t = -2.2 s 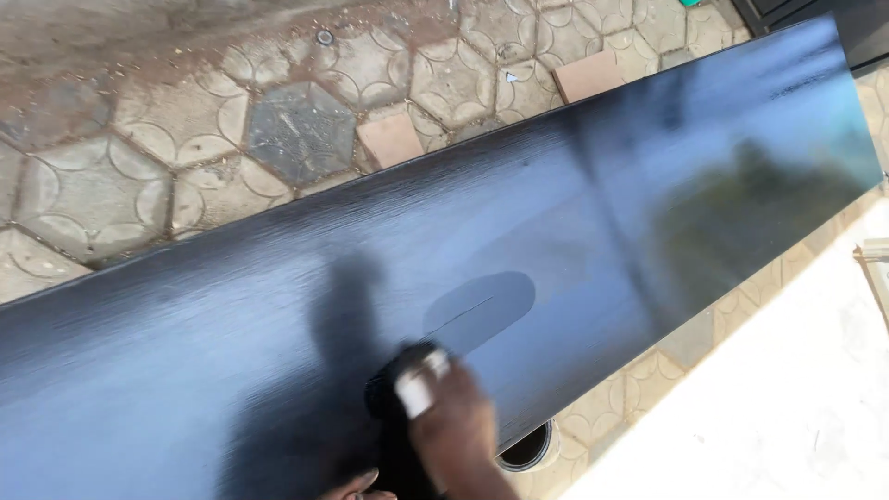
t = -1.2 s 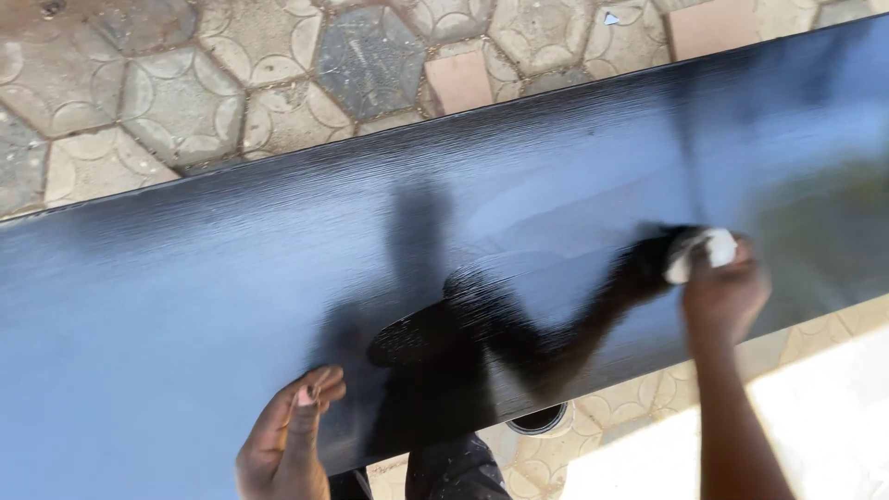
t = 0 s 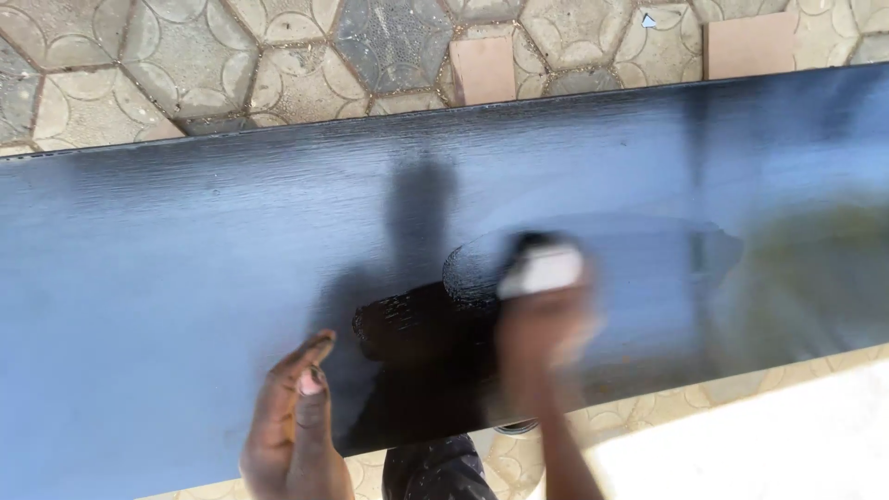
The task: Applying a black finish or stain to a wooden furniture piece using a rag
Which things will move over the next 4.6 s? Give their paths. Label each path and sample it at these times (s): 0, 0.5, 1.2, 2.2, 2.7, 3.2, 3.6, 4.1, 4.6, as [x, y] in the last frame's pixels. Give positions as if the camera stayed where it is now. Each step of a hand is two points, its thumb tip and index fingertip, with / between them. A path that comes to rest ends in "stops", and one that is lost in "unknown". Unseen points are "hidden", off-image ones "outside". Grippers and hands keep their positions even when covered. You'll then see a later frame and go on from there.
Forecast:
stain-soaked white rag: [539, 265] [787, 222] [269, 340] [244, 318] [455, 485] [505, 465] [512, 399] [511, 378] [518, 395]
left hand: [315, 370]/[328, 344] [354, 366]/[368, 342] [227, 400]/[256, 384] [197, 478]/[257, 445] unknown
right hand: [541, 268]/[557, 266] [778, 221]/[790, 203] [288, 348]/[286, 340] [239, 316]/[265, 290] [460, 493]/[450, 490] [528, 465]/[511, 459] [514, 400]/[512, 400] [508, 375]/[508, 381] [526, 402]/[519, 396]

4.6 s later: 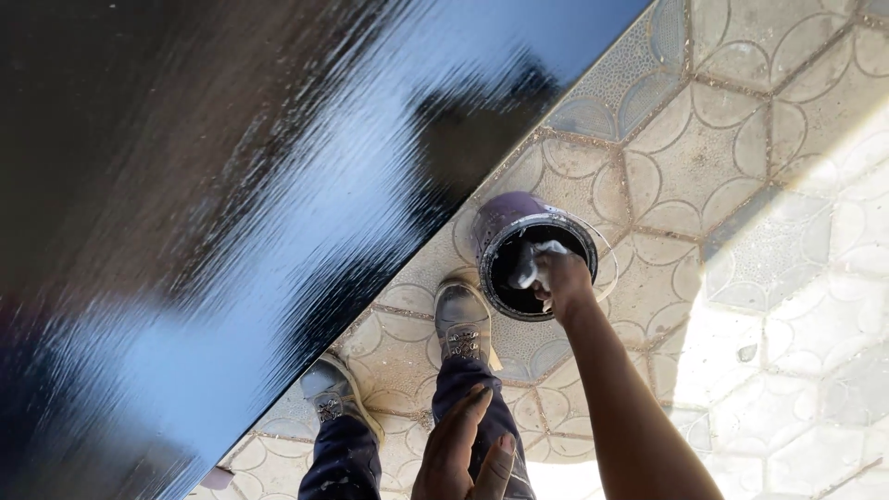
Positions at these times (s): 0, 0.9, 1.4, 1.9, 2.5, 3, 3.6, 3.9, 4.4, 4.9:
stain-soaked white rag: [531, 265] [515, 286] [594, 297] [585, 291] [585, 297] [614, 302] [506, 427] [455, 434] [390, 410] [415, 383]
purple can of black stain: [535, 257] [535, 257] [535, 257] [535, 257] [532, 273] [534, 278] [476, 389] [410, 397] stops
left hand: [505, 439]/[488, 392] [498, 451]/[482, 400] [502, 401]/[498, 378] [467, 449]/[472, 418] [437, 480]/[454, 447] [521, 426]/[532, 401] outside outside outside outside
right hand: [549, 266]/[533, 264] [507, 262]/[505, 274] [622, 305]/[599, 283] [592, 285]/[583, 288] [597, 305]/[600, 294] [630, 293]/[608, 283] [513, 423]/[506, 419] [465, 431]/[465, 429] [402, 398]/[395, 418] [428, 376]/[426, 375]

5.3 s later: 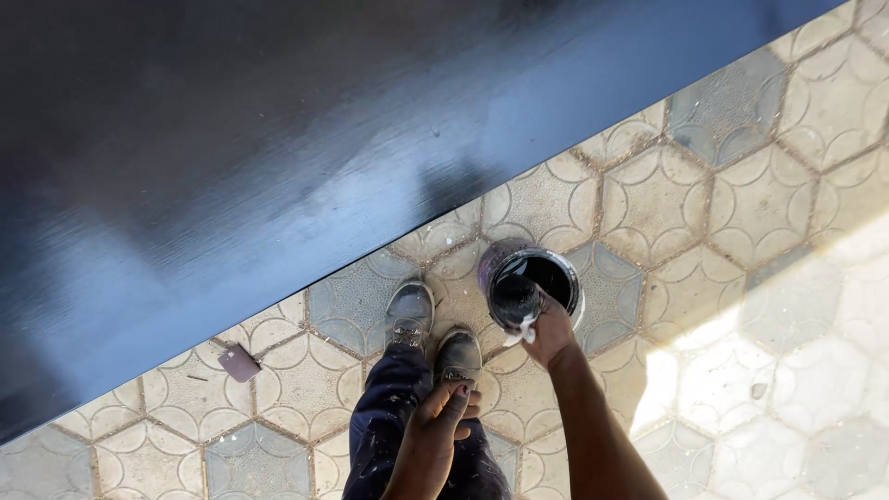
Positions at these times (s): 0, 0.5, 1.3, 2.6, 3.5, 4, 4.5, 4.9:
stain-soaked white rag: [517, 306] [382, 360] [132, 319] outside [196, 284] [278, 245] [275, 204] outside
left hand: [461, 391]/[479, 388] [279, 464]/[313, 434] outside outside outside outside outside outside
right hand: [531, 285]/[505, 287] [401, 364]/[391, 316] [126, 321]/[142, 284] outside [184, 273]/[212, 251] [289, 268]/[284, 222] [270, 188]/[303, 199] outside

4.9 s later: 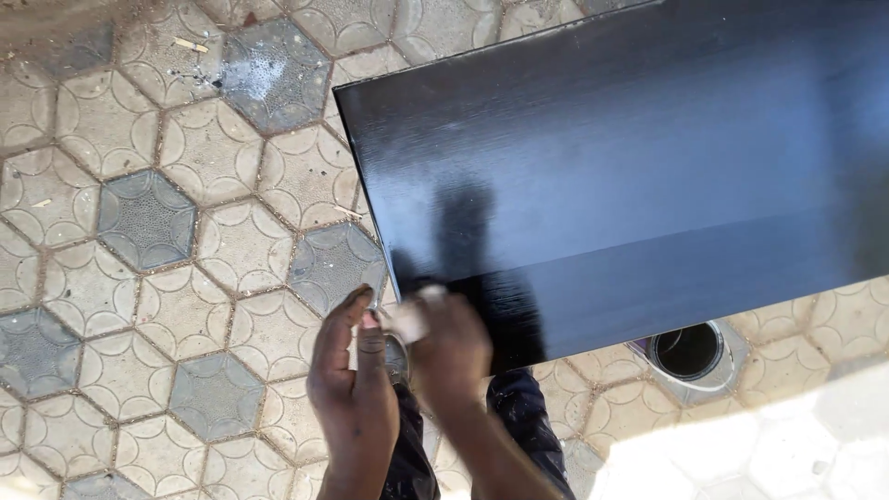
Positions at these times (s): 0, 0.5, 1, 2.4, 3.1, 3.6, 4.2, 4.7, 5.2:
stain-soaked white rag: [410, 315] [807, 210] [408, 352] [435, 452] [689, 344] [661, 323] [667, 339] [658, 343] [733, 379]
left hand: [367, 324]/[368, 295] [445, 318]/[444, 294] [287, 388]/[301, 357] [323, 430]/[350, 421] [717, 421]/[705, 403] [688, 402]/[675, 379] [690, 402]/[677, 380] [696, 402]/[684, 382] [725, 418]/[726, 419]
right hand: [405, 311]/[403, 308] [819, 203]/[826, 207] [420, 367]/[408, 348] [446, 458]/[438, 446] [692, 343]/[696, 336] [660, 320]/[657, 328] [669, 349]/[677, 345] [669, 336]/[659, 341] [742, 370]/[733, 353]

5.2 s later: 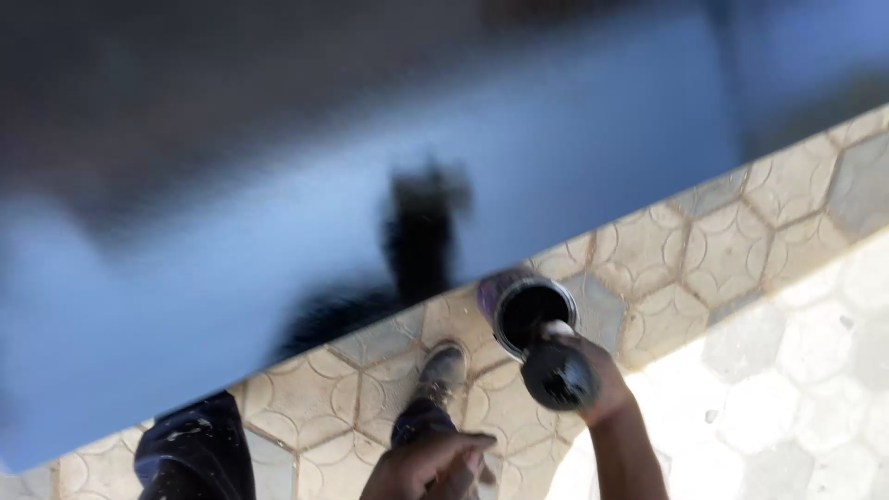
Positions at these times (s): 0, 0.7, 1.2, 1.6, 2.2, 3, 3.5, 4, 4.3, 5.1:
stain-soaked white rag: [558, 371] outside outside outside outside outside outside [413, 41] outside outside
left hand: [473, 453]/[494, 446] outside outside outside outside outside outside outside outside outside
right hand: [567, 358]/[559, 337] outside outside outside outside outside outside [408, 24]/[437, 25] outside outside

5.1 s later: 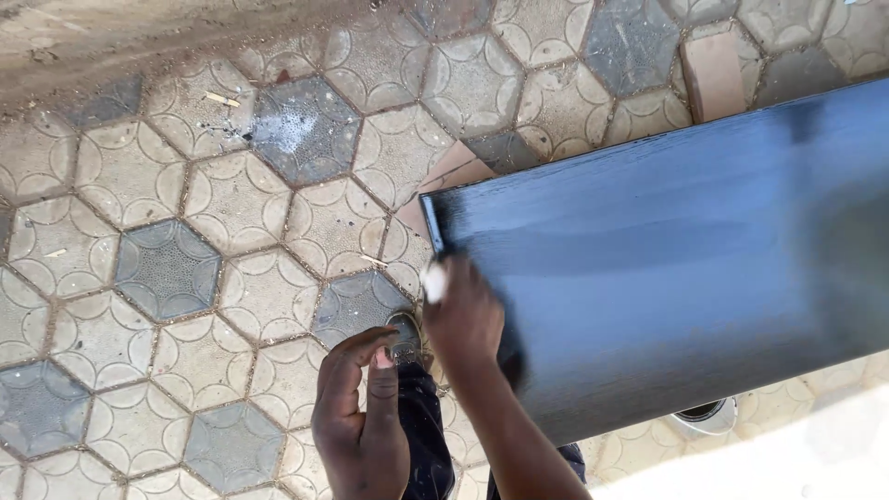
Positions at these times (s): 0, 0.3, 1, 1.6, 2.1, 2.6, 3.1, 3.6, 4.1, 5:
stain-soaked white rag: [436, 279] [439, 329] outside [717, 476] [681, 369] [684, 371] [671, 385] [676, 383] [681, 382] [712, 409]
left hand: [380, 357]/[393, 337] [346, 385]/[361, 363] outside outside [698, 438]/[684, 411] [692, 419]/[674, 400] [694, 417]/[675, 402] [686, 407]/[666, 396] [678, 408]/[660, 399] [679, 439]/[669, 431]
right hand: [438, 291]/[453, 271] [460, 338]/[436, 297] outside [732, 475]/[721, 463] [688, 364]/[678, 374] [689, 372]/[683, 375] [679, 390]/[676, 387] [685, 379]/[667, 373] [687, 379]/[688, 384] [721, 408]/[709, 405]

